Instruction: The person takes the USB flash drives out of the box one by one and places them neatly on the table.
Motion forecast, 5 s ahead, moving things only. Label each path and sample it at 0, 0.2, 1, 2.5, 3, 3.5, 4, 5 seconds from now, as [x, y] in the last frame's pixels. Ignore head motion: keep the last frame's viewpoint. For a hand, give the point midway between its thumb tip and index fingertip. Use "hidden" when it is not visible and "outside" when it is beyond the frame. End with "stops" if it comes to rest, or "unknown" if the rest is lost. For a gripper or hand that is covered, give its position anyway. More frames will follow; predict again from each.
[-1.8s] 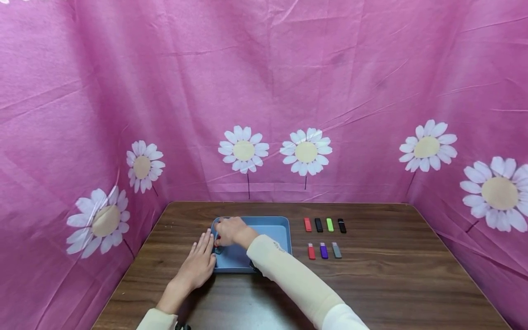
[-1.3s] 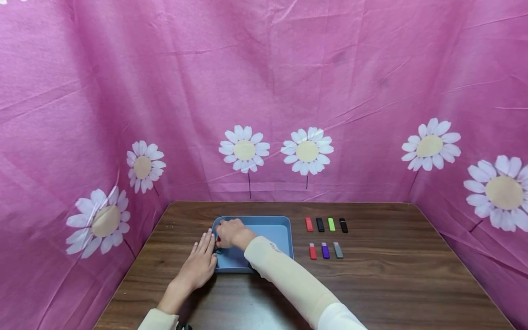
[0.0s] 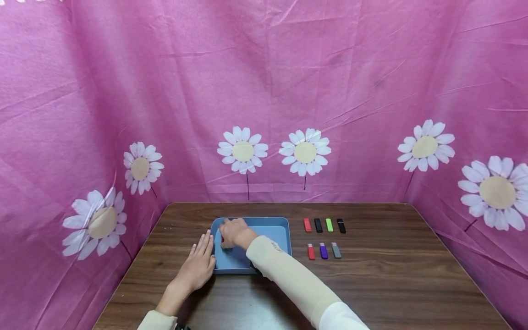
red USB flash drive: hidden hidden [227, 235] [247, 235] [264, 233] [281, 234] [299, 237] [340, 239]
right hand: [225, 241] [225, 240] [229, 238] [250, 239] [266, 237] [284, 237] [302, 239] [345, 242]

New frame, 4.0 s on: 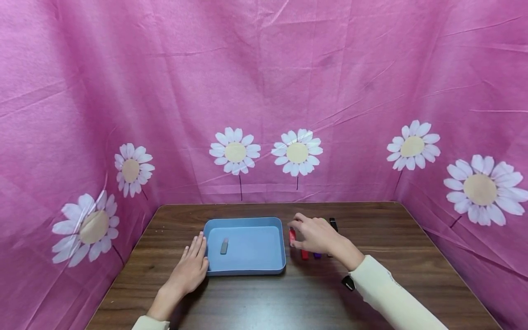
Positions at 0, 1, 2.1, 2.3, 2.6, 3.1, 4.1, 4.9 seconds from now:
red USB flash drive: [292, 237] [332, 238] [343, 246] [342, 246] [342, 247] [342, 247] hidden hidden
right hand: [296, 239] [337, 240] [348, 249] [346, 250] [346, 252] [345, 252] [332, 244] [288, 238]

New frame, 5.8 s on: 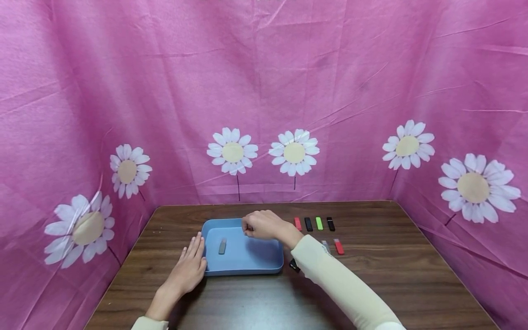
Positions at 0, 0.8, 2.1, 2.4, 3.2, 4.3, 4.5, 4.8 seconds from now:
gray USB flash drive: [223, 246] [223, 246] [228, 244] [230, 243] [236, 242] [254, 242] [259, 241] [267, 242]
right hand: [250, 235] [232, 242] [229, 247] [233, 248] [239, 247] [257, 246] [262, 246] [269, 246]

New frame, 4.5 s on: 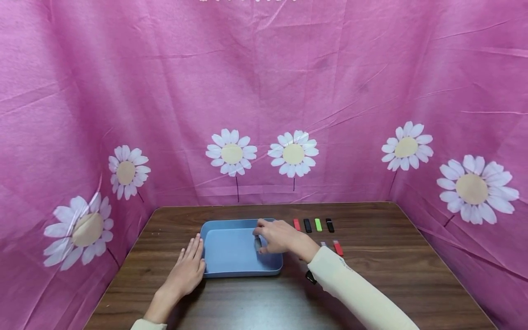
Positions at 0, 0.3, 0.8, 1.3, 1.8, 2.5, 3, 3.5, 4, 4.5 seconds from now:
gray USB flash drive: [258, 243] [266, 243] [284, 242] [300, 241] [314, 240] [334, 242] [344, 244] [350, 247] stops
right hand: [261, 247] [269, 247] [287, 244] [306, 242] [319, 241] [338, 244] [350, 245] [355, 249] stops

